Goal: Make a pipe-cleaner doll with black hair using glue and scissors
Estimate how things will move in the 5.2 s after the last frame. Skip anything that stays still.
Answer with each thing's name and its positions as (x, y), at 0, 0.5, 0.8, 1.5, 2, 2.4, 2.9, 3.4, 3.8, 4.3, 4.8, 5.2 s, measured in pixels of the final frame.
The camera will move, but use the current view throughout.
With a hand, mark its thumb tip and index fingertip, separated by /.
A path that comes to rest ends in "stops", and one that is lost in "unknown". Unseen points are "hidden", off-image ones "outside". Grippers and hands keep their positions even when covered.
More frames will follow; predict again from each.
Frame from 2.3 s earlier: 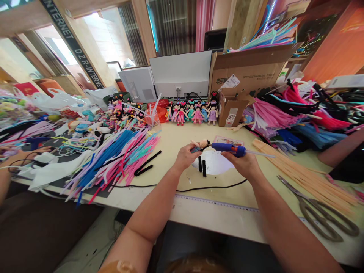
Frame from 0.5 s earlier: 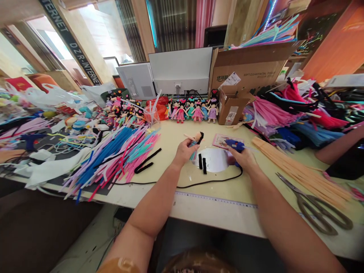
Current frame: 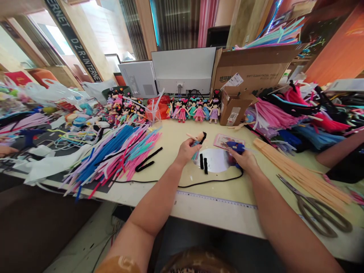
pipe-cleaner doll with blue skirt: (196, 144) (195, 144) (195, 142) (187, 140) (187, 141) (194, 145) (199, 148) stops
short black pipe-cleaner piece: (205, 165) (205, 165) (205, 165) (206, 166) (211, 160) (211, 158) (211, 161) (212, 163) (210, 160) (207, 155) stops
left hand: (201, 146)/(200, 142) (200, 144)/(198, 141) (198, 141)/(196, 140) (192, 133)/(189, 134) (194, 138)/(190, 136) (204, 147)/(199, 143) (207, 151)/(203, 147) (209, 152)/(203, 147) (206, 149)/(200, 145) (208, 150)/(201, 146) (207, 152)/(201, 147) (208, 153)/(202, 149)

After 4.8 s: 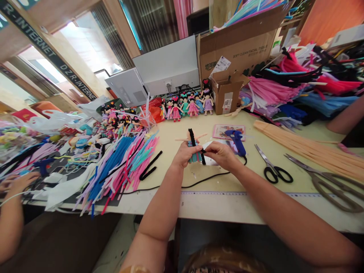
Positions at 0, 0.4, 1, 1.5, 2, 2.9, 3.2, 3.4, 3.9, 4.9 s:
pipe-cleaner doll with blue skirt: (193, 144) (193, 145) (195, 145) (199, 147) (199, 147) (206, 151) stops
short black pipe-cleaner piece: (205, 151) (205, 152) (208, 151) (210, 146) (209, 148) (212, 144) stops
left hand: (204, 147)/(198, 143) (205, 148)/(199, 145) (206, 148)/(200, 145) (209, 150)/(206, 141) (210, 150)/(206, 145) (217, 161)/(213, 153) (216, 158)/(214, 153) (215, 155)/(214, 153) (215, 156)/(215, 150) (215, 155)/(214, 149)
right hand: (205, 153)/(206, 155) (204, 154)/(205, 155) (206, 150)/(209, 149) (208, 147)/(210, 139) (208, 146)/(208, 140) (210, 145)/(213, 139) (209, 146)/(211, 140) (210, 146)/(210, 141) stops

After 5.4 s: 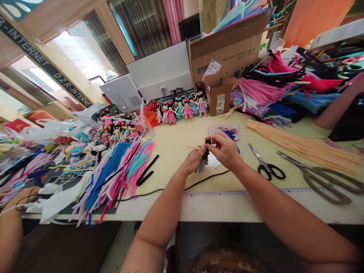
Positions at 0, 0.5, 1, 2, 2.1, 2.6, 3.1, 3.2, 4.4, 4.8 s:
left hand: (205, 146)/(209, 156) (211, 154)/(208, 159) stops

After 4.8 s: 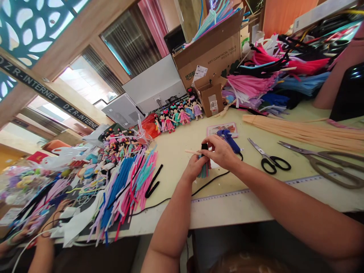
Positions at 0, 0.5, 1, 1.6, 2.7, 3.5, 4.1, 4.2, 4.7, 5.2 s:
short black pipe-cleaner piece: (205, 147) (205, 147) (205, 147) (205, 147) (205, 148) (202, 148) (204, 148) (203, 147) (203, 148) (197, 149)
left hand: (210, 155)/(208, 162) (209, 155)/(208, 162) (209, 155)/(209, 162) (209, 156)/(208, 161) (209, 155)/(209, 162) (207, 154)/(206, 160) (209, 156)/(207, 161) (209, 155)/(207, 161) (208, 156)/(207, 160) (195, 148)/(203, 155)
right hand: (201, 150)/(203, 146) (201, 150)/(203, 146) (202, 150)/(203, 146) (202, 150)/(203, 146) (202, 150)/(203, 146) (202, 150)/(199, 141) (202, 150)/(200, 145) (201, 150)/(200, 144) (201, 150)/(199, 145) (205, 143)/(201, 138)

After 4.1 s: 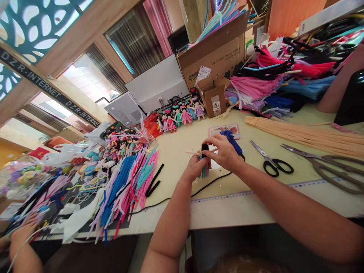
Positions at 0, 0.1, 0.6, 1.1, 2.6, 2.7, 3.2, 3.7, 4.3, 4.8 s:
pipe-cleaner doll with blue skirt: (204, 159) (204, 158) (204, 159) (199, 158) (194, 156) (194, 157) (196, 158) (194, 159) stops
blue hot glue gun: (229, 137) (229, 137) (229, 137) (229, 137) (230, 132) (228, 132) (222, 137) stops
short black pipe-cleaner piece: (206, 149) (206, 148) (206, 149) (199, 149) (192, 147) stops
left hand: (211, 156)/(209, 161) (211, 156)/(209, 161) (210, 156)/(209, 161) (197, 148)/(205, 156) (202, 152)/(202, 156) (202, 152)/(203, 156) (201, 152)/(203, 155) (198, 153)/(202, 157) stops
right hand: (204, 150)/(203, 146) (203, 150)/(202, 144) (203, 150)/(201, 145) (207, 144)/(204, 139) (222, 138)/(222, 135) (221, 138)/(220, 136) (217, 142)/(220, 146) (216, 143)/(220, 149) stops

